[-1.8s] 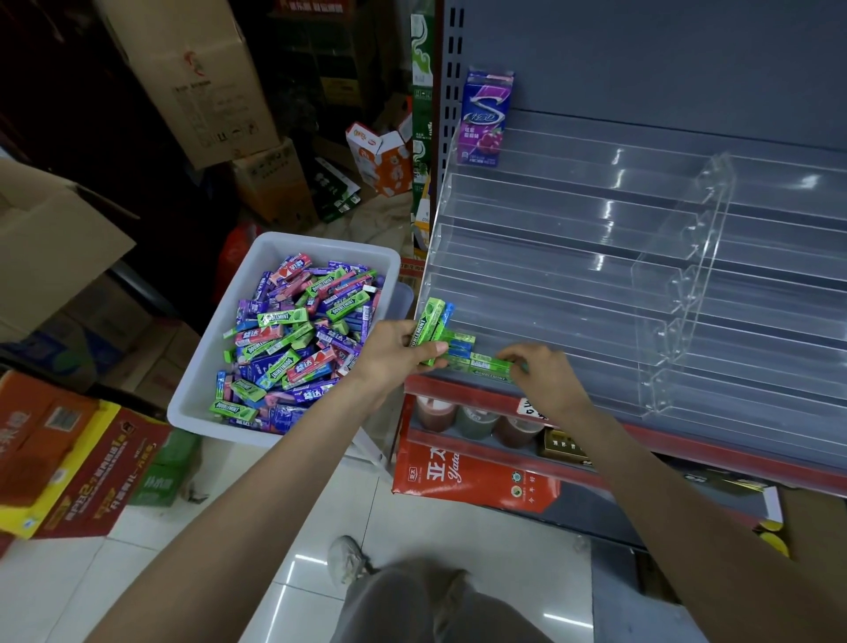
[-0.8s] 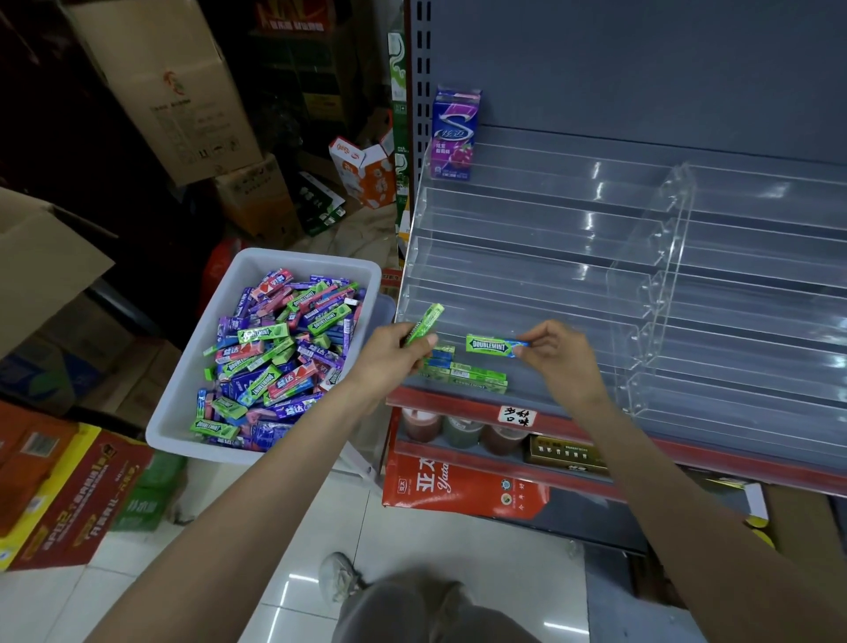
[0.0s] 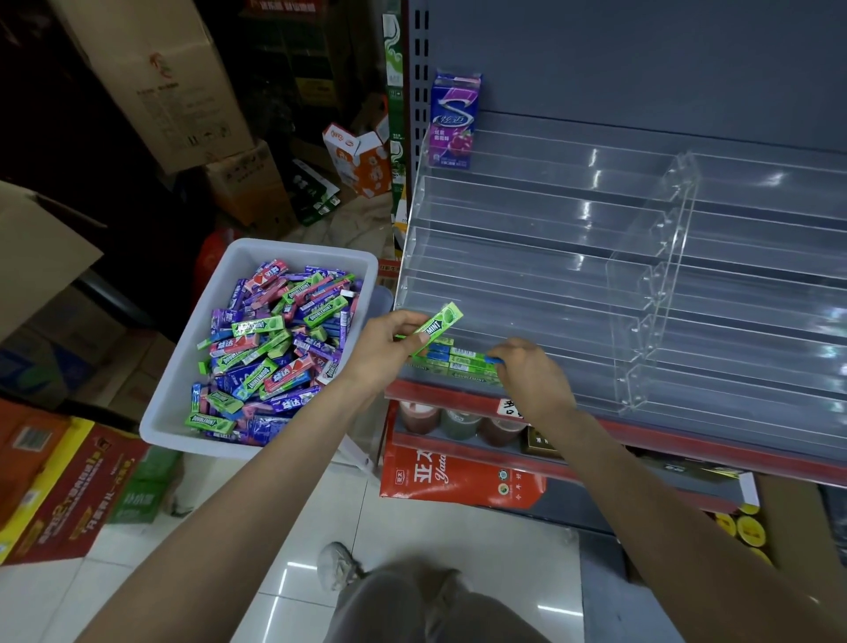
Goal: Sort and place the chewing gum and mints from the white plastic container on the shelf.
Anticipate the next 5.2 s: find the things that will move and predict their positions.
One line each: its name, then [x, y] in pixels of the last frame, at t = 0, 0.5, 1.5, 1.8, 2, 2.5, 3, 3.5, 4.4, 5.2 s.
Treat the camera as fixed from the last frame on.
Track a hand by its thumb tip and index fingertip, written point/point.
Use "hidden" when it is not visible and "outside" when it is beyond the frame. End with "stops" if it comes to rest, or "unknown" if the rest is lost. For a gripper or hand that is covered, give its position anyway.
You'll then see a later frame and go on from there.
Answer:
green gum pack: [437, 325] [460, 336] [475, 349] stops
green gum pack: hidden hidden hidden hidden hidden hidden hidden [272, 312] [297, 275] [265, 276]
green gum pack: hidden hidden hidden hidden hidden hidden hidden hidden [307, 275] [278, 273]
left hand: [424, 332]/[432, 316] [450, 342]/[458, 329] [434, 374]/[460, 340] [435, 369]/[457, 336] [447, 366]/[466, 326] [445, 358]/[451, 332] [250, 307]/[257, 296] [265, 317]/[272, 306] [304, 288]/[296, 282] [281, 278]/[266, 289]
right hand: [507, 363]/[486, 344] [500, 330]/[494, 313] [505, 363]/[501, 344] [507, 380]/[500, 343] [501, 375]/[497, 342] [489, 374]/[491, 347] [324, 316]/[327, 297] [331, 320]/[314, 296] [324, 281]/[340, 282] [331, 276]/[336, 256]

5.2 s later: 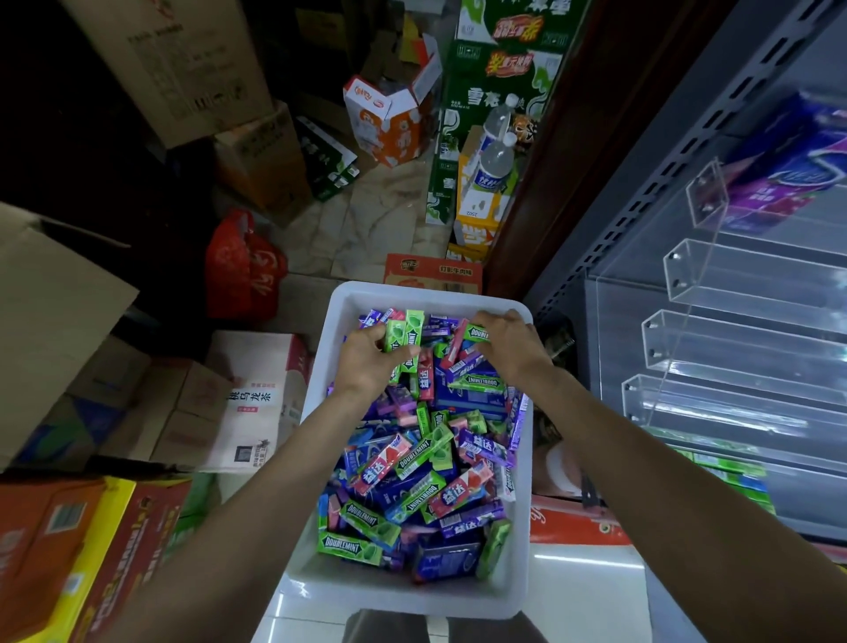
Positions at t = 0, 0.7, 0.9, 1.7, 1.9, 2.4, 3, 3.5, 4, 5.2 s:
green gum pack: [396, 342] [394, 356] [422, 361] [825, 506] [835, 508] [803, 515] [810, 539] outside [846, 545] outside
green gum pack: [413, 338] [413, 349] [445, 350] outside outside [841, 505] outside outside outside outside
green and blue gum pack: hidden [459, 355] [480, 368] outside outside [833, 517] [839, 539] outside outside [823, 516]
green gum pack: [478, 333] [479, 336] [501, 351] outside outside [817, 512] [804, 520] [811, 523] [817, 526] [817, 526]
left hand: [420, 347]/[395, 358] [422, 355]/[408, 347] [451, 356]/[444, 346] [833, 494]/[826, 484] outside/[818, 479] [819, 503]/[786, 482] [830, 522]/[783, 497] outside/[843, 503] outside/[825, 512] outside
right hand: [478, 338]/[475, 306] [465, 338]/[469, 323] [480, 346]/[489, 357] [846, 472]/[814, 457] outside [832, 509]/[796, 489] [827, 519]/[789, 488] outside outside outside

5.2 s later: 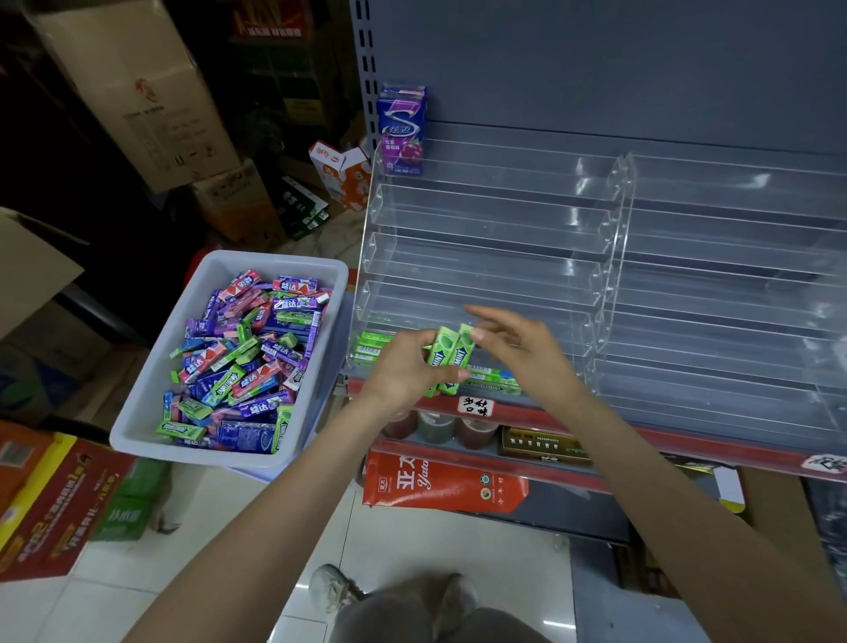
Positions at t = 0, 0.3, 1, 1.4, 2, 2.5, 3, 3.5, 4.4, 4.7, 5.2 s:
green gum pack: [441, 354] [416, 352] [429, 351] [446, 356] [524, 349] [501, 360] [491, 358] stops
green gum pack: [459, 355] [496, 343] [487, 365] [493, 365] [493, 365] [493, 365] [493, 365] hidden hidden hidden hidden
left hand: [472, 374]/[465, 354] [445, 350]/[436, 347] [435, 342]/[432, 337] [451, 353]/[448, 336] [467, 369]/[475, 341] [456, 387]/[478, 352] [445, 376]/[455, 342] [313, 327]/[321, 312] [242, 336]/[251, 322] [227, 307]/[224, 297] [221, 302]/[223, 305]
right hand: [470, 332]/[461, 308] [512, 343]/[521, 334] [513, 364]/[501, 355] [509, 357]/[503, 346] [549, 350]/[543, 340] [524, 370]/[520, 348] [499, 381]/[502, 355] [358, 332]/[354, 319] [288, 323]/[297, 310] [289, 320]/[295, 308] [277, 340]/[287, 319]

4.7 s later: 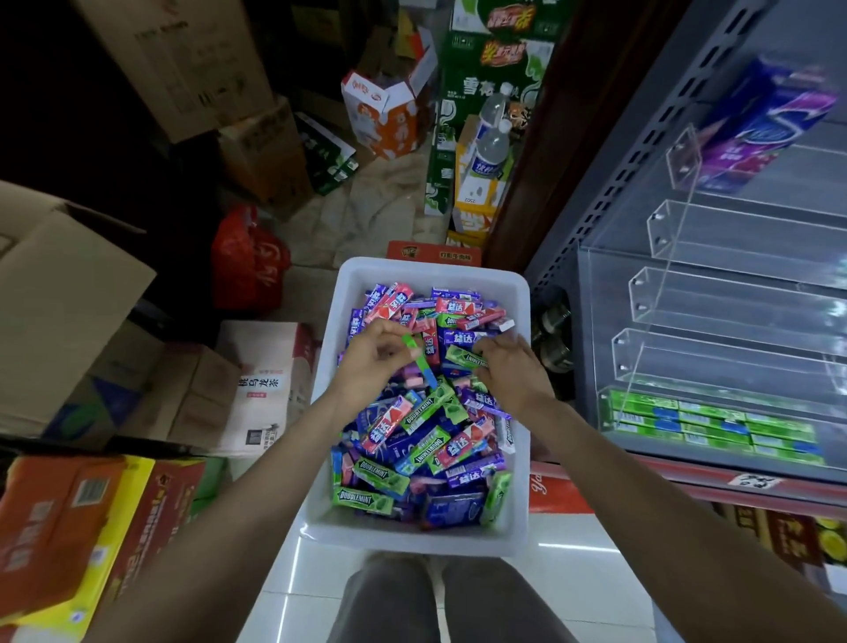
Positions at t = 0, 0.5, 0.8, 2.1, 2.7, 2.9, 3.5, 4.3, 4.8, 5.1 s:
green and blue gum pack: [420, 361] [420, 361] [415, 363] [411, 318] [409, 353] [405, 354] [374, 348] [593, 334] [579, 360] [578, 362]
green gum pack: [466, 358] [474, 366] [473, 367] [469, 332] [440, 348] [434, 345] [398, 335] [622, 313] [605, 336] [605, 340]
green gum pack: hidden hidden hidden [462, 360] [440, 375] [437, 374] [413, 355] [641, 341] [626, 362] [625, 365]
green gum pack: hidden hidden hidden hidden [472, 386] [472, 386] [455, 346] [749, 353] [681, 385] [676, 385]
left hand: [418, 352]/[411, 337] [412, 346]/[412, 349] [408, 342]/[409, 352] [423, 325]/[427, 332] [433, 370]/[431, 363] [433, 375]/[430, 355] [404, 362]/[400, 352] [633, 346]/[626, 330] [618, 368]/[610, 355] [618, 374]/[606, 359]
right hand: [480, 359]/[476, 339] [476, 389]/[481, 359] [474, 387]/[478, 362] [487, 342]/[493, 346] [461, 349]/[460, 337] [458, 344]/[452, 333] [461, 361]/[467, 365] [723, 343]/[719, 311] [666, 381]/[645, 361] [666, 382]/[643, 357]

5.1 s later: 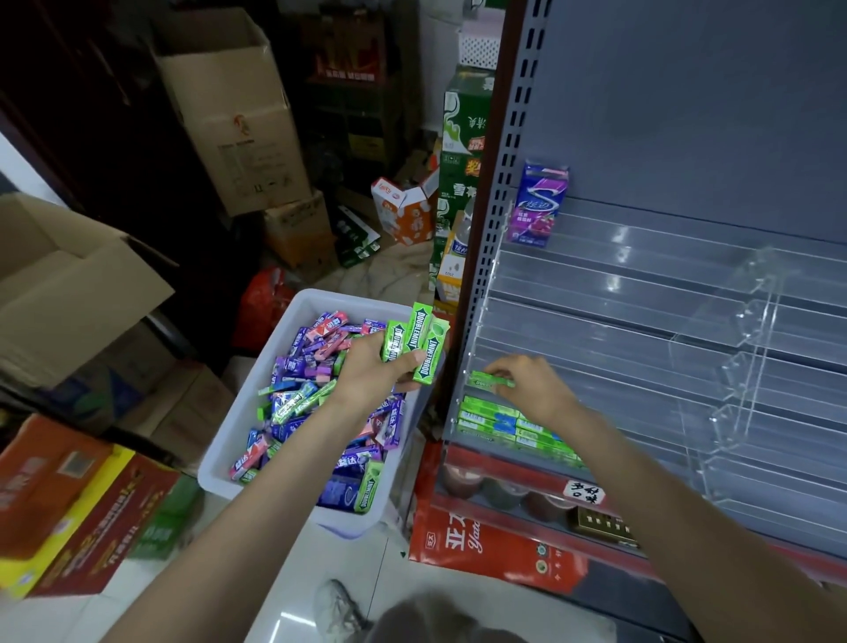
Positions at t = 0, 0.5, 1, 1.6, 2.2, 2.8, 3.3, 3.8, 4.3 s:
green and blue gum pack: [394, 342] [407, 345] [422, 347] [428, 327] [420, 339] [433, 345] [438, 347] [432, 349] [440, 349]
green gum pack: [418, 330] [430, 332] [446, 338] [451, 315] [444, 328] [456, 338] [462, 340] [456, 342] [464, 342]
green gum pack: [431, 350] [444, 354] [458, 359] [524, 357] [497, 375] stops
left hand: [421, 353]/[422, 346] [433, 356]/[431, 351] [449, 361]/[448, 353] [453, 339]/[453, 331] [445, 351]/[446, 342] [448, 358]/[453, 352] [453, 359]/[462, 358] [448, 361]/[451, 353] [455, 360]/[460, 357]
right hand: [492, 383]/[484, 366] [497, 384]/[484, 364] [490, 349]/[487, 331] [540, 362]/[550, 358] [516, 373]/[503, 363] [512, 376]/[504, 371] [524, 386]/[506, 366] [508, 389]/[507, 358] [514, 386]/[506, 362]

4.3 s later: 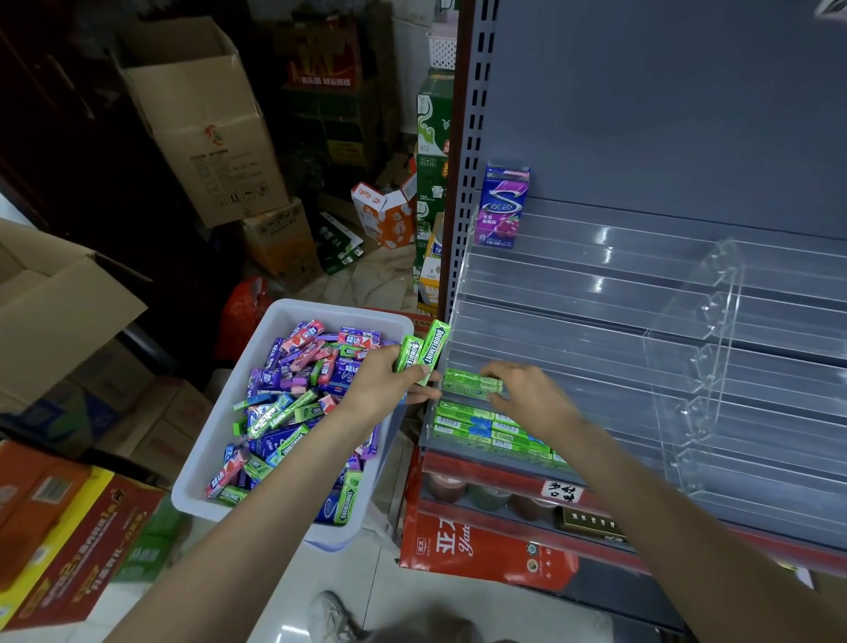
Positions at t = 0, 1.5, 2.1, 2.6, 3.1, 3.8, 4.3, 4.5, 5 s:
green and blue gum pack: [409, 355] [433, 355] [426, 361] [425, 357] [480, 361] [484, 353] [476, 361] stops
green gum pack: [433, 347] [489, 365] [473, 371] [472, 373] hidden hidden [480, 375] stops
left hand: [425, 366]/[430, 363] [446, 362]/[442, 365] [441, 371]/[441, 374] [429, 370]/[442, 360] [481, 361]/[483, 343] [483, 354]/[471, 332] [453, 389]/[472, 350] [452, 392]/[472, 352] [446, 383]/[472, 349]
right hand: [487, 389]/[479, 365] [503, 360]/[501, 367] [490, 373]/[477, 359] [495, 374]/[484, 359] [487, 376]/[483, 359] [498, 373]/[500, 370] [504, 374]/[502, 363] [499, 379]/[500, 356] [489, 391]/[497, 359]

